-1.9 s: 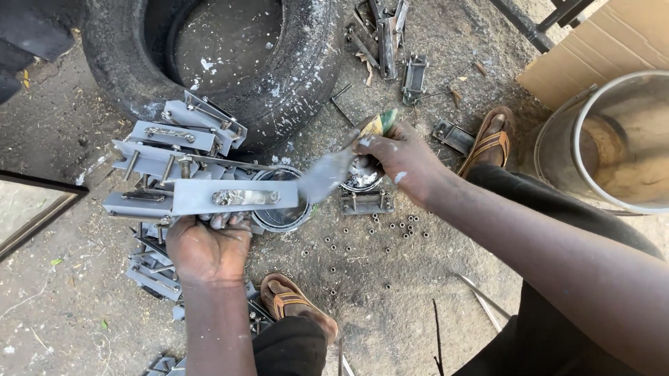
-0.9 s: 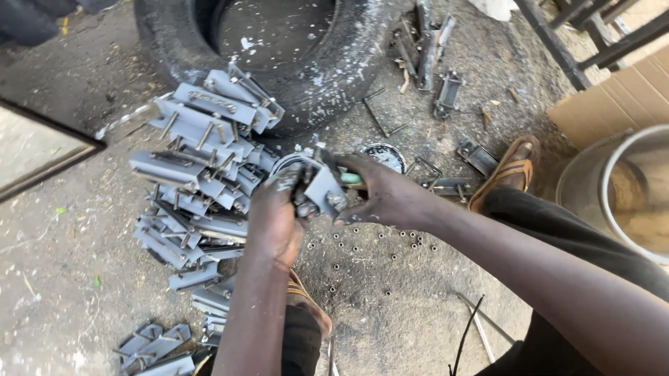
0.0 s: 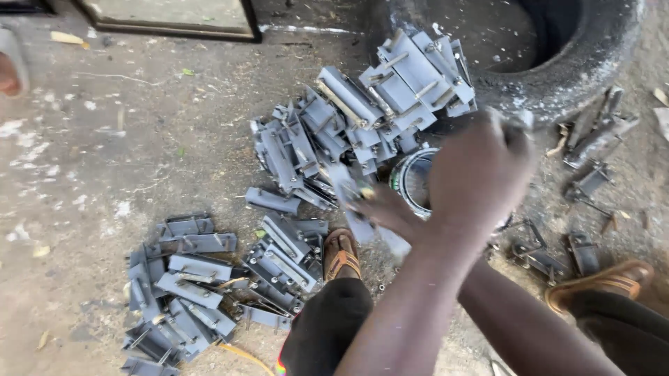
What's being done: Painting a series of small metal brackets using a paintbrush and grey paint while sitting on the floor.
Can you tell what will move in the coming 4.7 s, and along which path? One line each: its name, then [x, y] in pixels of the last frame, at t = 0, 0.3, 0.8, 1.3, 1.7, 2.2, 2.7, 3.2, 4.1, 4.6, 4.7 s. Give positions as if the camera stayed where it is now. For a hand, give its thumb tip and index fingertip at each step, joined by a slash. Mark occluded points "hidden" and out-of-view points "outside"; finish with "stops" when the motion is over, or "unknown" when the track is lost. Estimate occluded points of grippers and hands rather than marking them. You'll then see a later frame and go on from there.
grey painted metal bracket: [361, 212] [302, 176] [311, 152] stops
paintbrush with green and yellow handle: [366, 193] [301, 163] [463, 270] [528, 248] [550, 244] [552, 237] [585, 183] [562, 186] [488, 221] [483, 248] [482, 252]
unpainted metal bracket with bolts: [455, 239] [455, 239] [455, 239] [455, 239] [455, 239] [455, 239] [455, 239] [455, 239] [463, 232] [459, 258] [459, 258]
unpainted metal bracket with bolts: [539, 261] [539, 261] [539, 261] [539, 261] [540, 257] [509, 243] [513, 257] stops
unpainted metal bracket with bolts: [589, 183] [589, 183] [589, 183] [589, 183] [589, 183] [589, 183] [591, 174] [524, 220] stops
left hand: [511, 130]/[504, 153] [415, 103]/[428, 109] [481, 240]/[469, 244] [453, 252]/[428, 241] [498, 224]/[487, 219] [478, 288]/[473, 266] [477, 290]/[473, 266] [473, 274]/[471, 272] [512, 214]/[504, 198] [515, 205]/[499, 199] [524, 212]/[507, 203]
right hand: [348, 200]/[364, 206] [356, 198]/[370, 199] [443, 276]/[446, 280] [498, 255]/[500, 255] [516, 249]/[527, 248] [514, 242]/[519, 242] [547, 196]/[554, 184] [538, 200]/[537, 206] [464, 240]/[467, 227] [461, 257]/[464, 258] [457, 260]/[465, 259]

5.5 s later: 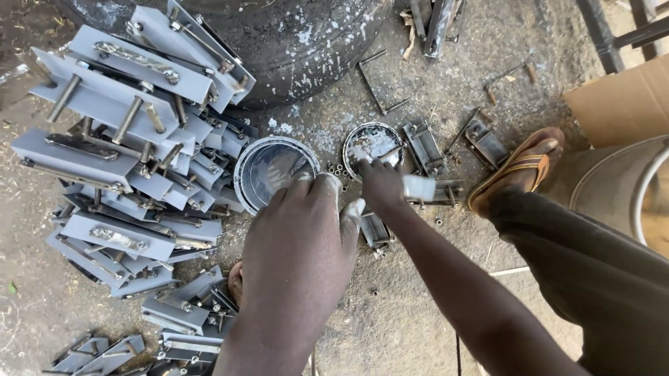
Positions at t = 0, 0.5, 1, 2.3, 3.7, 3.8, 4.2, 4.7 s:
paintbrush with green and yellow handle: [397, 183] [376, 172] stops
unpainted metal bracket with bolts: [374, 230] [369, 228] [386, 301] outside outside outside outside outside
left hand: [338, 225]/[327, 200] [337, 231]/[318, 202] [357, 274]/[349, 266] [320, 325]/[338, 301] [336, 343]/[357, 316] [334, 351]/[358, 326] [345, 333]/[367, 316] [332, 334]/[349, 305]
right hand: [370, 181]/[366, 165] [372, 232]/[388, 219] [383, 269]/[372, 252] outside outside outside outside outside

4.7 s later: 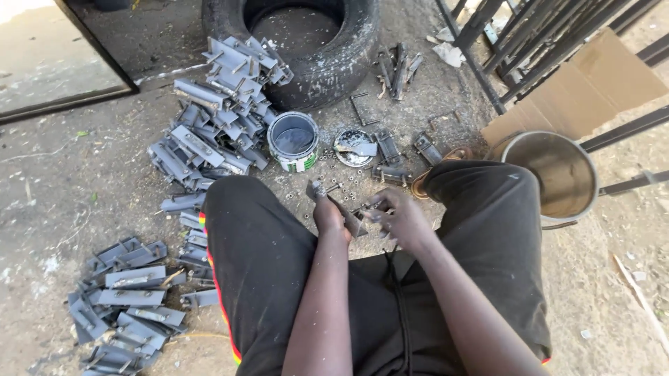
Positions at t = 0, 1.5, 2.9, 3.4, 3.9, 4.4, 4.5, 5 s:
unpainted metal bracket with bolts: [339, 209] [339, 211] [342, 207] [343, 203] [341, 207] [269, 189] [247, 195] [207, 218]
left hand: [320, 183]/[331, 194] [314, 183]/[332, 199] [332, 192]/[341, 197] [323, 179]/[339, 192] [318, 185]/[339, 195] [230, 172]/[262, 164] [208, 178]/[239, 162] [165, 201]/[203, 189]
right hand: [370, 214]/[373, 201] [370, 220]/[369, 203] [371, 214]/[375, 214] [366, 213]/[373, 216] [379, 221]/[372, 207] [310, 194]/[303, 177] [284, 196]/[295, 183] [234, 216]/[244, 208]

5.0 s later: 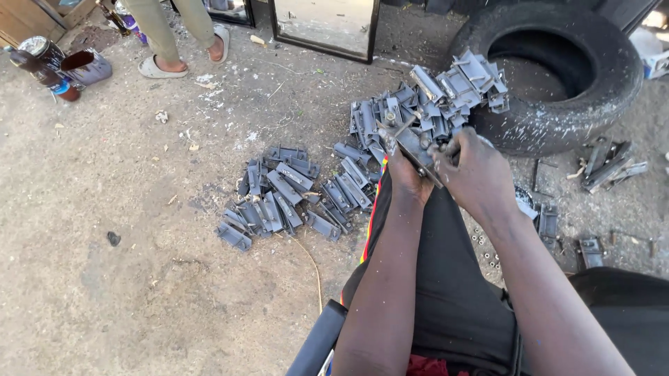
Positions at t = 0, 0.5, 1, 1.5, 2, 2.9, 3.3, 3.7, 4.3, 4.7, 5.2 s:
unpainted metal bracket with bolts: [414, 151] [424, 158] [463, 169] [483, 213] [489, 216] [489, 224] [485, 227] [485, 224] [487, 225] [492, 229] [487, 223]
left hand: [389, 129]/[418, 135] [398, 134]/[429, 140] [443, 133]/[471, 150] [463, 183]/[485, 200] [467, 174]/[492, 199] [473, 181]/[495, 205] [476, 182]/[497, 208] [481, 193]/[496, 205] [477, 181]/[500, 203] [483, 189]/[502, 208] [479, 188]/[499, 201]
right hand: [444, 155]/[452, 156] [445, 177]/[447, 169] [503, 161]/[511, 170] [509, 215]/[504, 217] [524, 231]/[520, 221] [522, 245]/[516, 230] [521, 236]/[510, 227] [515, 251]/[514, 230] [517, 251]/[516, 232] [532, 235]/[522, 238] [522, 241]/[517, 233]

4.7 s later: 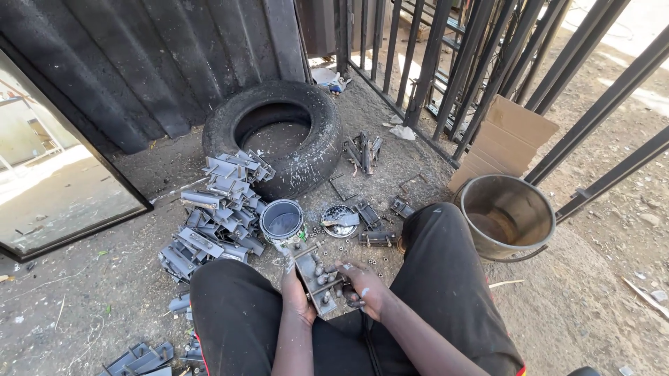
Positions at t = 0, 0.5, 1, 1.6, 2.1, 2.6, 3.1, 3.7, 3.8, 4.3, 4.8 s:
left hand: [289, 258]/[313, 258] [286, 258]/[307, 255] [294, 254]/[321, 263] [280, 253]/[308, 264] [291, 255]/[312, 262] [288, 253]/[317, 263] [291, 253]/[321, 261] [300, 251]/[328, 257] [293, 249]/[324, 256] [299, 246]/[333, 256] [300, 249]/[330, 260]
right hand: [339, 264]/[336, 271] [339, 272]/[333, 270] [335, 238]/[338, 246] [334, 263]/[327, 262] [338, 256]/[330, 253] [333, 252]/[324, 250] [328, 241]/[328, 243] [339, 242]/[333, 240] [340, 248]/[331, 243] [338, 238]/[329, 241] [341, 248]/[331, 242]

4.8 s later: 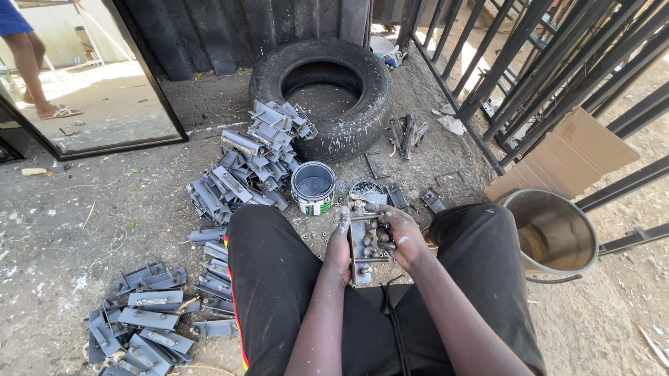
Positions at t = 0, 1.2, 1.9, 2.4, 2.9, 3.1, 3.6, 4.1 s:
left hand: [340, 207]/[366, 225] [339, 208]/[364, 229] [350, 217]/[358, 234] [352, 217]/[361, 233] [350, 216]/[363, 234] [349, 216]/[362, 232] [345, 213]/[362, 232] [350, 216]/[361, 233]

